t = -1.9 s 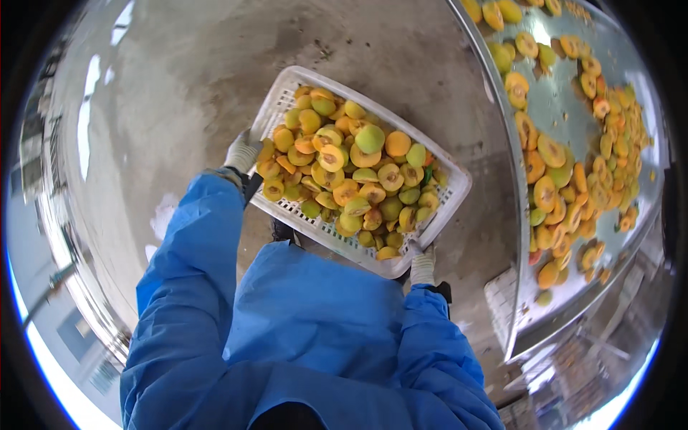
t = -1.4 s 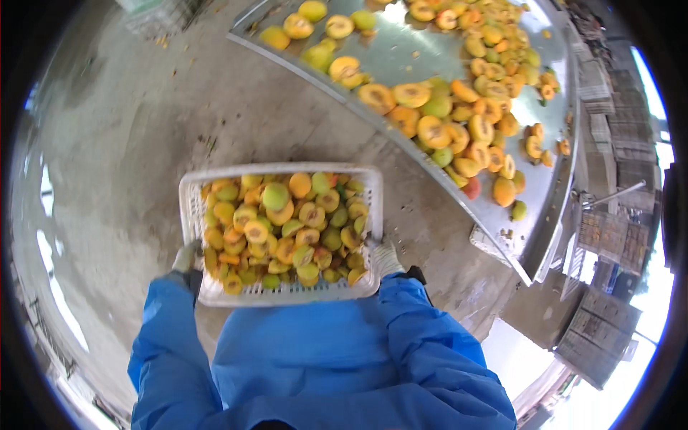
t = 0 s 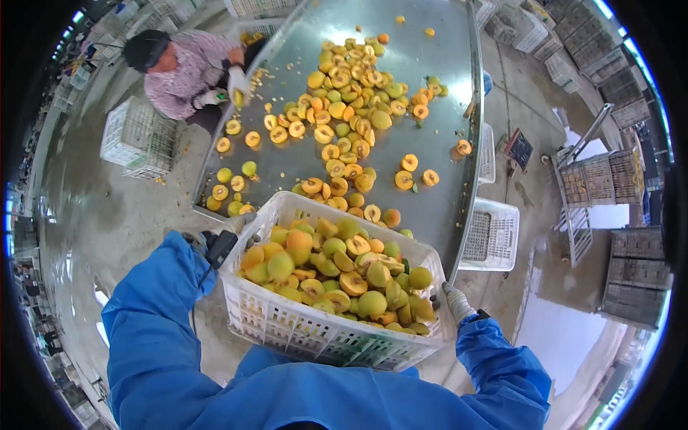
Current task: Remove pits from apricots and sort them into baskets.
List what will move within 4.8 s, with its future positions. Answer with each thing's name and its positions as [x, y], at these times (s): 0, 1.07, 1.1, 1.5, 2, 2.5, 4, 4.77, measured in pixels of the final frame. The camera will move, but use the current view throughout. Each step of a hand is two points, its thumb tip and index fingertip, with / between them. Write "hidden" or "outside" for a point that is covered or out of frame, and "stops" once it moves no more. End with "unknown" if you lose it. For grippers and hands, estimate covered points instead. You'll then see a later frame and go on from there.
white plastic crate: [335, 284] [346, 239] [345, 230] [363, 179] [354, 181] [358, 145] [244, 286] [272, 296]
heap of apricot halves: [339, 274] [347, 221] [346, 218] [359, 182] [348, 160] stops
left hand: [257, 210]/[263, 227] [211, 245]/[230, 234] [210, 236]/[228, 224] [269, 152]/[253, 129] [257, 156]/[244, 155] [257, 130]/[245, 129] [217, 368]/[225, 358] [281, 394]/[280, 388]
right hand: [449, 276]/[438, 285] [465, 287]/[439, 278] [471, 278]/[444, 268] [455, 214]/[460, 211] [444, 196]/[442, 189] [439, 154]/[435, 155] [236, 339]/[224, 297] [285, 359]/[269, 343]

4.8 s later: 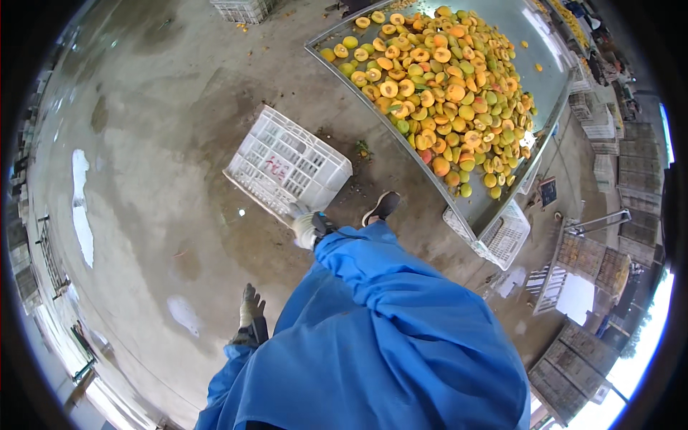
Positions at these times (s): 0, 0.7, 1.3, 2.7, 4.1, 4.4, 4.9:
heap of apricot halves: [443, 102] [443, 102] [443, 102] [451, 94] [443, 118] [454, 117] [450, 120]
left hand: [249, 290]/[246, 285] [319, 199]/[310, 187] [358, 80]/[342, 68] [430, 91]/[423, 79] [411, 138]/[401, 111] [444, 125]/[441, 100] [437, 182]/[432, 149]
right hand: [294, 240]/[286, 213] [414, 241]/[416, 241] [474, 206]/[491, 202] [486, 114]/[507, 109] [436, 160]/[429, 150] [464, 129]/[459, 123] [451, 201]/[445, 192]

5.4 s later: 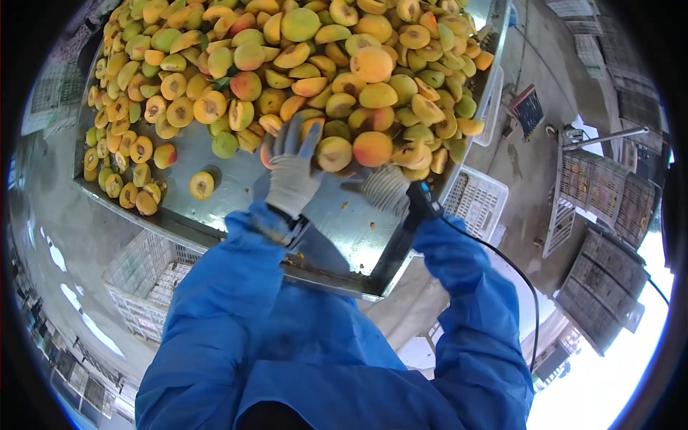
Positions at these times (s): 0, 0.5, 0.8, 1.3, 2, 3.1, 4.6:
white plastic crate: [148, 285] [148, 285] [148, 285] [148, 285] [149, 296] [219, 337] [388, 317]
heap of apricot halves: [306, 81] [328, 53] stops
left hand: [320, 165]/[314, 128] [254, 213]/[235, 186] [219, 212]/[188, 196] [159, 179]/[135, 193] [197, 306]/[182, 289] [218, 383]/[202, 367] [400, 325]/[393, 322]
right hand: [350, 197]/[347, 177] [454, 106]/[474, 100] [413, 169]/[428, 154] [386, 223]/[416, 195] [356, 288]/[368, 264] [411, 363]/[415, 355] [529, 283]/[527, 277]

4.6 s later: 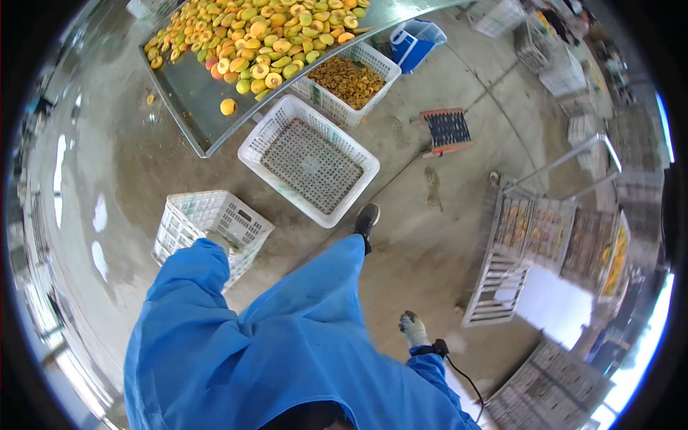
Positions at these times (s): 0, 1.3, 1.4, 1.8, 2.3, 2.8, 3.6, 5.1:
white plastic crate: [213, 231] [219, 245] stops
left hand: [223, 259]/[220, 256] [350, 146]/[345, 149] [346, 144]/[341, 145] [336, 148]/[333, 147] [377, 198]/[374, 200] [432, 170]/[430, 178] [427, 150]/[428, 156] [380, 182]/[378, 187]
right hand: [403, 315]/[404, 311] [464, 125]/[468, 129] [464, 123]/[468, 126] [454, 84]/[458, 84] outside outside outside [377, 66]/[372, 68]

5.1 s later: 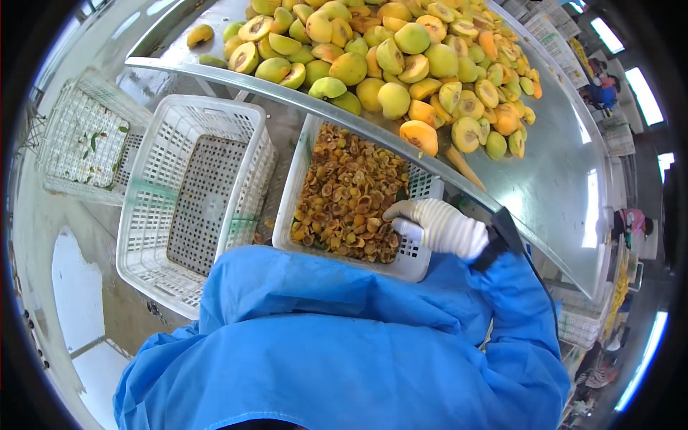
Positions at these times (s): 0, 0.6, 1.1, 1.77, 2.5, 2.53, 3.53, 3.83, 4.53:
wooden-handled pitting knife: [463, 168] [463, 168] [463, 168] [441, 144] [466, 170] [463, 172] [400, 190] [382, 184] [393, 192]
orange apricot half: [419, 137] [419, 137] [419, 137] [425, 131] [423, 131] [422, 137] [394, 188] [389, 182] [409, 174]
left hand: [252, 308]/[247, 306] [250, 304]/[245, 302] [241, 308]/[238, 306] [423, 142]/[409, 106] [407, 110]/[412, 107] [406, 118]/[412, 112] [384, 145]/[394, 141] [377, 135]/[384, 138] [402, 133]/[402, 136]
right hand: [398, 226]/[392, 217] [405, 240]/[403, 225] [481, 178]/[478, 169] [454, 156]/[456, 147] [469, 191]/[454, 171] [466, 192]/[451, 173] [407, 207]/[418, 197] [387, 210]/[402, 190] [382, 213]/[387, 193]

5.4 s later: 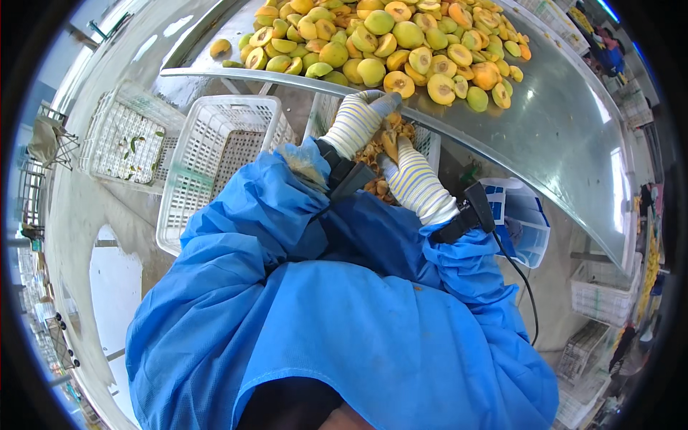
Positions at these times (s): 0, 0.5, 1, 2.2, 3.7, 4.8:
wooden-handled pitting knife: [389, 144] [389, 139] [405, 159] [434, 126] [411, 134] [401, 143]
orange apricot half: [390, 119] [395, 120] [301, 100] [236, 134] stops
yellow-orange apricot half: [399, 85] [399, 85] [399, 85] [402, 101] [397, 116] [400, 119]
left hand: [399, 97]/[399, 102] [399, 94]/[405, 103] [318, 97]/[308, 92] [402, 71]/[412, 80] [383, 83]/[413, 89] [406, 80]/[418, 99]
right hand: [380, 153]/[389, 138] [384, 152]/[381, 150] [409, 169]/[414, 153] [431, 144]/[436, 124] [406, 149]/[417, 140] [412, 137]/[394, 166]

